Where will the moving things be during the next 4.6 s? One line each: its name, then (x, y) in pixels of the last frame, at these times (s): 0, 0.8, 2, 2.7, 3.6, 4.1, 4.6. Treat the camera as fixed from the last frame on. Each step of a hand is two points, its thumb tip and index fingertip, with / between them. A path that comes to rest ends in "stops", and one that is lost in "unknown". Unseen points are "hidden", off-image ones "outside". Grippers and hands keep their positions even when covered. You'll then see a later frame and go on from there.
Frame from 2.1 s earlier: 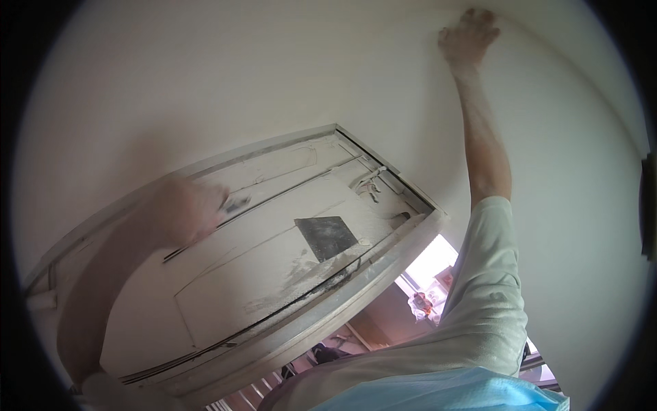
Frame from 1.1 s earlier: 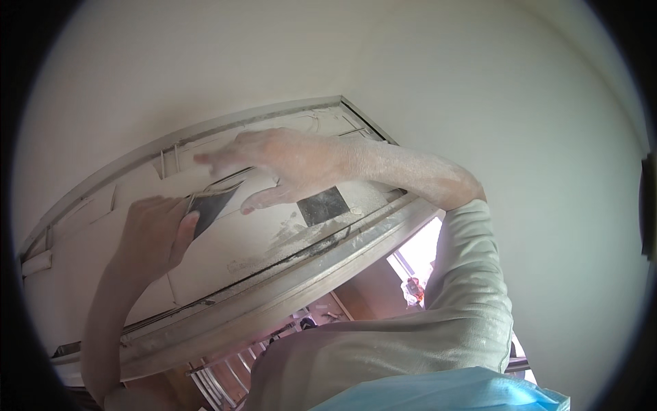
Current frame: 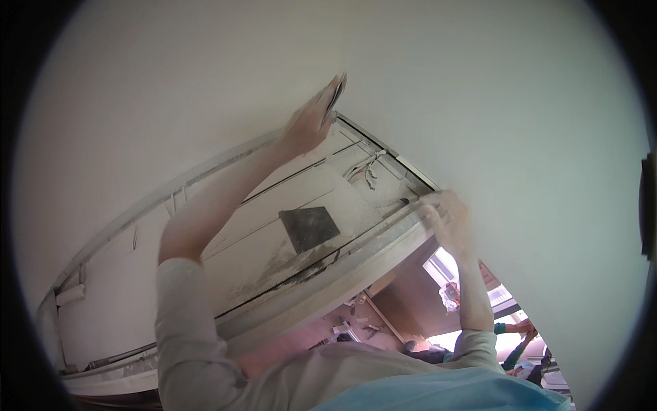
folded dark sandpaper pad: (335, 95) (356, 26) (347, 73) (350, 76) (348, 70) (363, 36) (345, 80)
left hand: (329, 111)/(335, 75) (363, 33)/(352, 8) (358, 73)/(340, 61) (358, 80)/(340, 67) (358, 75)/(340, 57) (371, 41)/(355, 22) (353, 83)/(337, 69)
right hand: (422, 210)/(423, 201) (420, 225)/(412, 215) (427, 228)/(416, 218) (426, 228)/(416, 219) (423, 229)/(415, 220) (422, 227)/(411, 215) (426, 231)/(416, 220)

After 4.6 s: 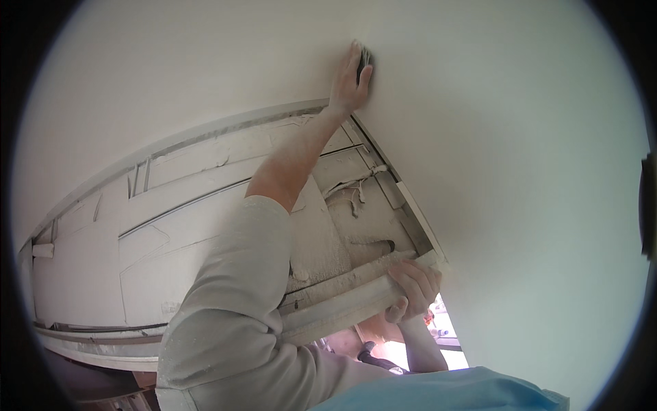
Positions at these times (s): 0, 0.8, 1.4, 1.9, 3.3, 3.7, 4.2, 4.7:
folded dark sandpaper pad: (362, 63) (357, 90) (393, 12) (399, 14) (360, 79) (382, 33) (373, 90) (365, 97)
left hand: (371, 68)/(357, 46) (366, 88)/(352, 72) (407, 16)/outside (419, 13)/outside (373, 74)/(357, 62) (386, 36)/(370, 19) (382, 84)/(366, 71) (365, 95)/(358, 92)

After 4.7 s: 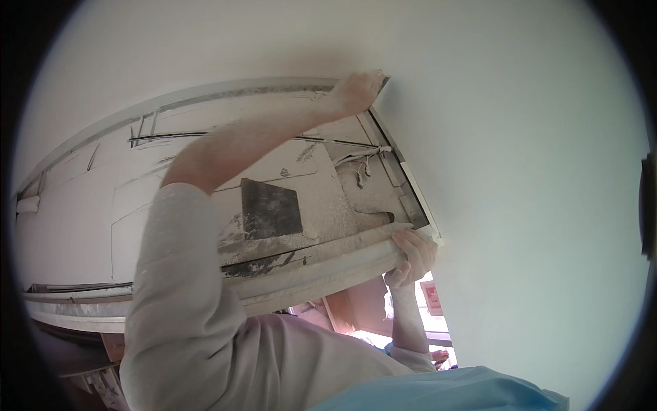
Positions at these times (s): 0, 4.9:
folded dark sandpaper pad: (381, 85) (391, 70)
right hand: (408, 261)/(397, 237) (399, 83)/(381, 65)

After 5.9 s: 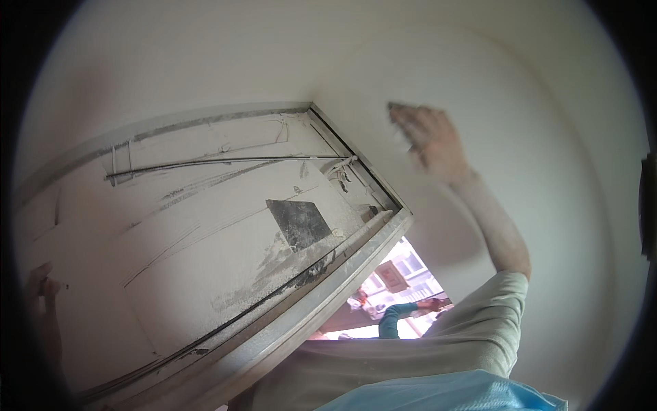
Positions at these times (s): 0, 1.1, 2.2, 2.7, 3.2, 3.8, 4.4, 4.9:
folded dark sandpaper pad: (409, 119) (408, 169) (447, 40) (372, 38) (341, 68) (355, 57) (385, 38) (374, 46)
right hand: (415, 139)/(396, 109) (412, 171)/(419, 155) (397, 222)/(387, 219) (398, 226)/(387, 223) (399, 222)/(388, 216) (404, 232)/(390, 224) stops

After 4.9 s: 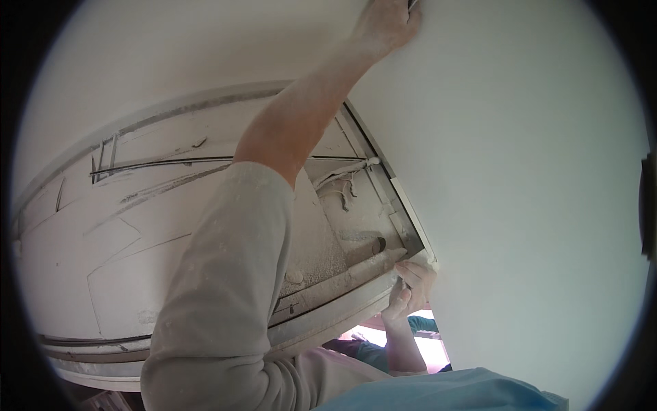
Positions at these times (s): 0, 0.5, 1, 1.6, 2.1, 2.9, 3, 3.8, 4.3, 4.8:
folded dark sandpaper pad: (412, 5) (401, 15) (391, 21) (357, 50) (346, 65) (311, 98) (302, 98) (256, 141) (294, 67) (339, 77)
left hand: (412, 9)/outside (404, 17)/outside (398, 22)/(390, 1) (370, 54)/(361, 33) (358, 66)/(352, 47) (316, 87)/(311, 94) (305, 84)/(307, 92) (253, 108)/(264, 115) (65, 242)/(59, 211) (52, 259)/(53, 242)
right hand: (406, 288)/(398, 267) (402, 288)/(395, 268) (402, 289)/(395, 270) (403, 290)/(394, 270) (403, 288)/(394, 267) (406, 284)/(398, 263) (406, 284)/(398, 262) (352, 190)/(330, 147) (291, 65)/(286, 71) (334, 75)/(335, 84)

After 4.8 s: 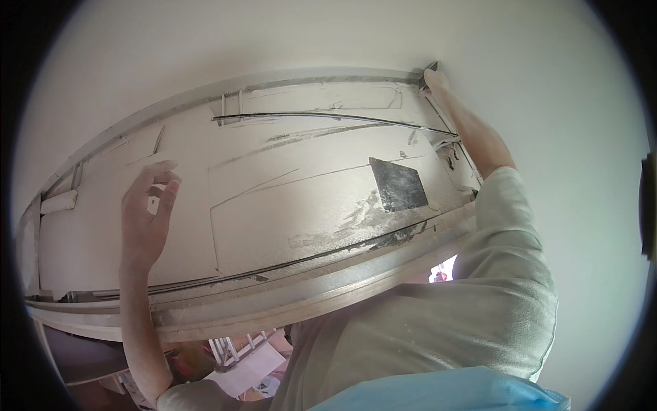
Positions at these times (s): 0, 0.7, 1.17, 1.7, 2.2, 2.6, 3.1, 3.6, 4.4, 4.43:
folded dark sandpaper pad: (429, 74) (430, 64) (423, 60) (432, 70) (468, 85) (451, 73) (450, 70) (424, 94) (418, 85) (417, 84)
left hand: (170, 179)/(172, 164) (168, 183)/(167, 169) (172, 191)/(169, 184) (173, 184)/(172, 178) (197, 206)/(199, 194) (190, 209)/(188, 201) (193, 217)/(190, 211) (192, 208)/(194, 202) (198, 211)/(199, 206) (198, 212)/(199, 208)
right hand: (427, 72)/(425, 80) (419, 59)/(436, 63) (411, 59)/(427, 62) (419, 62)/(433, 70) (446, 102)/(439, 81) (447, 94)/(439, 84) (446, 92)/(442, 82) (435, 82)/(427, 80) (432, 81)/(425, 80) (430, 80)/(422, 79)

